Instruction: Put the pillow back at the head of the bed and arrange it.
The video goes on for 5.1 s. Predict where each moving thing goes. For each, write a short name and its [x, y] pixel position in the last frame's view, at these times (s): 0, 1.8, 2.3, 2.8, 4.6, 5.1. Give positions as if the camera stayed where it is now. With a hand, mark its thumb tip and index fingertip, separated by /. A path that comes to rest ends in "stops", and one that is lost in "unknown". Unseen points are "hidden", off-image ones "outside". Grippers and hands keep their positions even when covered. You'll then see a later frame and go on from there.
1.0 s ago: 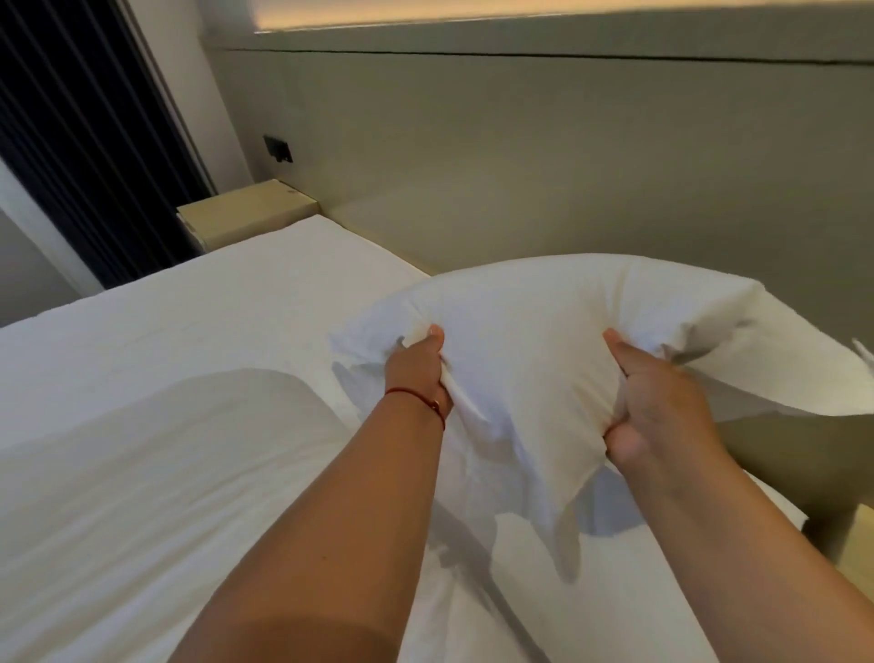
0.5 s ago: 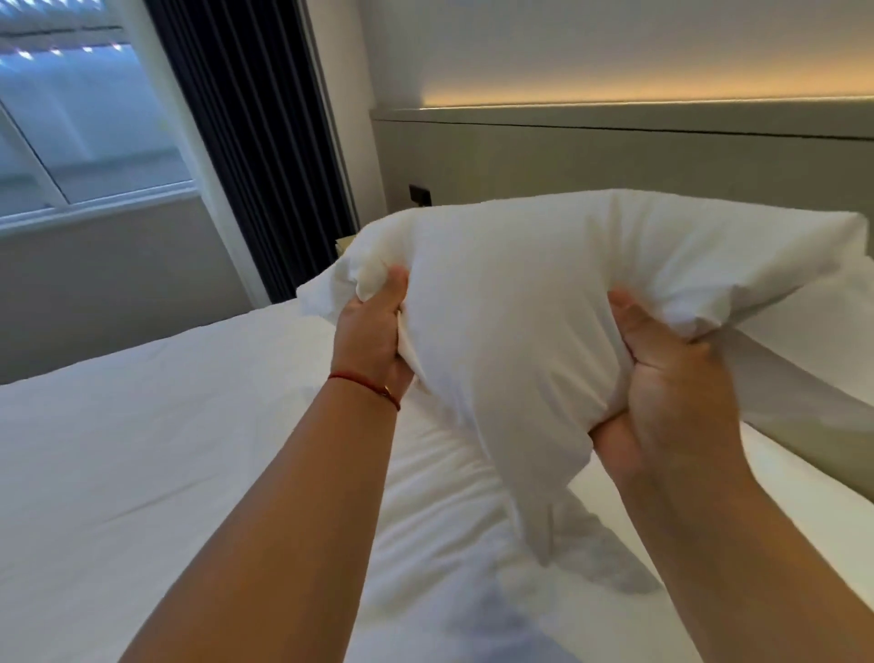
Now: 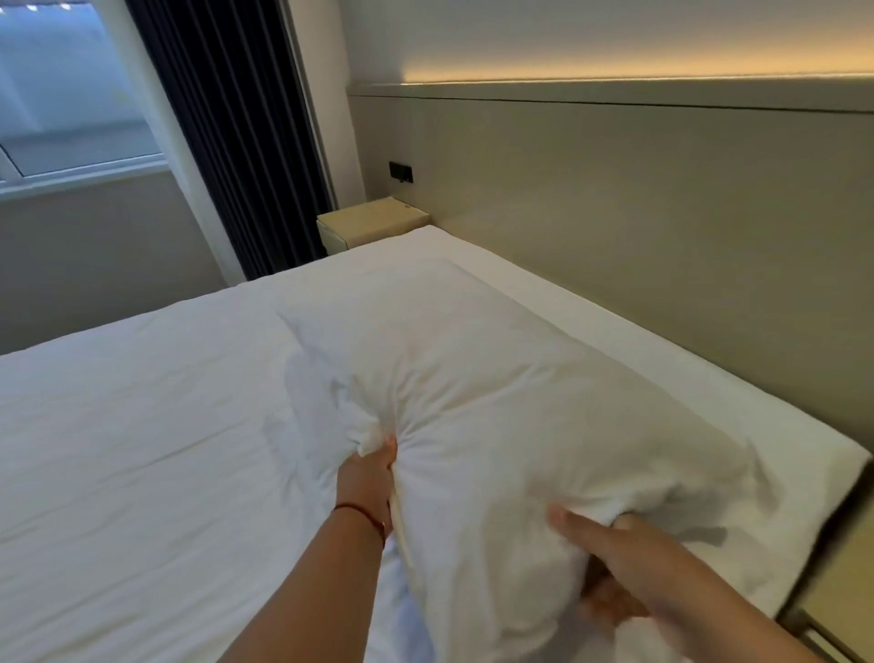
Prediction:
smooth white pillow: [505, 417] hidden hidden [166, 602] hidden hidden
wrinkled white pillow: [448, 431] [448, 431] [448, 431] [448, 431] [620, 315] [628, 344]

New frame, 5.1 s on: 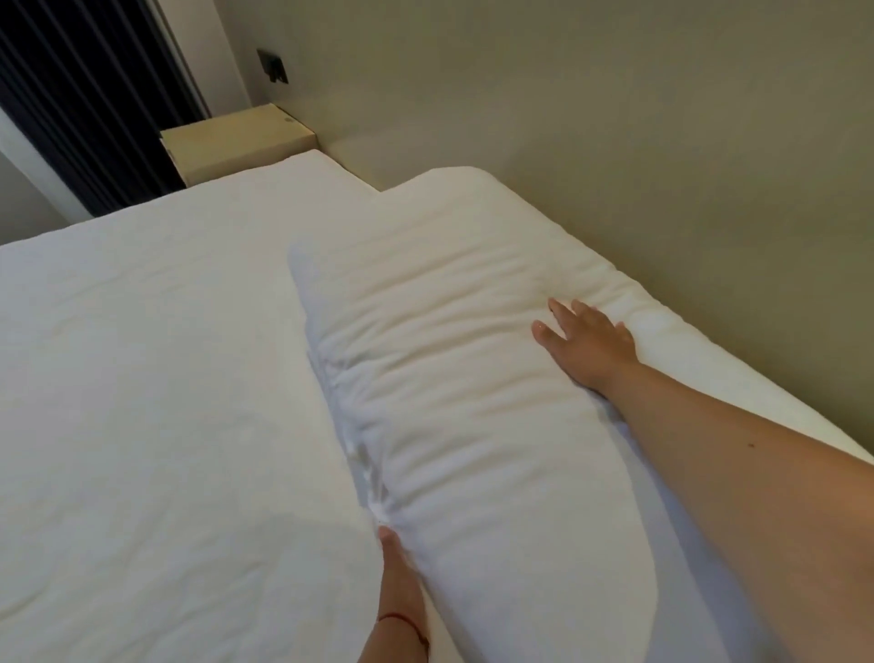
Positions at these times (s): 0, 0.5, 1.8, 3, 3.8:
wrinkled white pillow: [512, 403] [496, 416] [454, 403] hidden [394, 426]
left hand: [395, 505]/[404, 516] [337, 407]/[336, 427] [381, 383]/[366, 357] outside outside
right hand: [537, 326]/[550, 300] [460, 387]/[469, 350] [410, 525]/[430, 491] outside outside

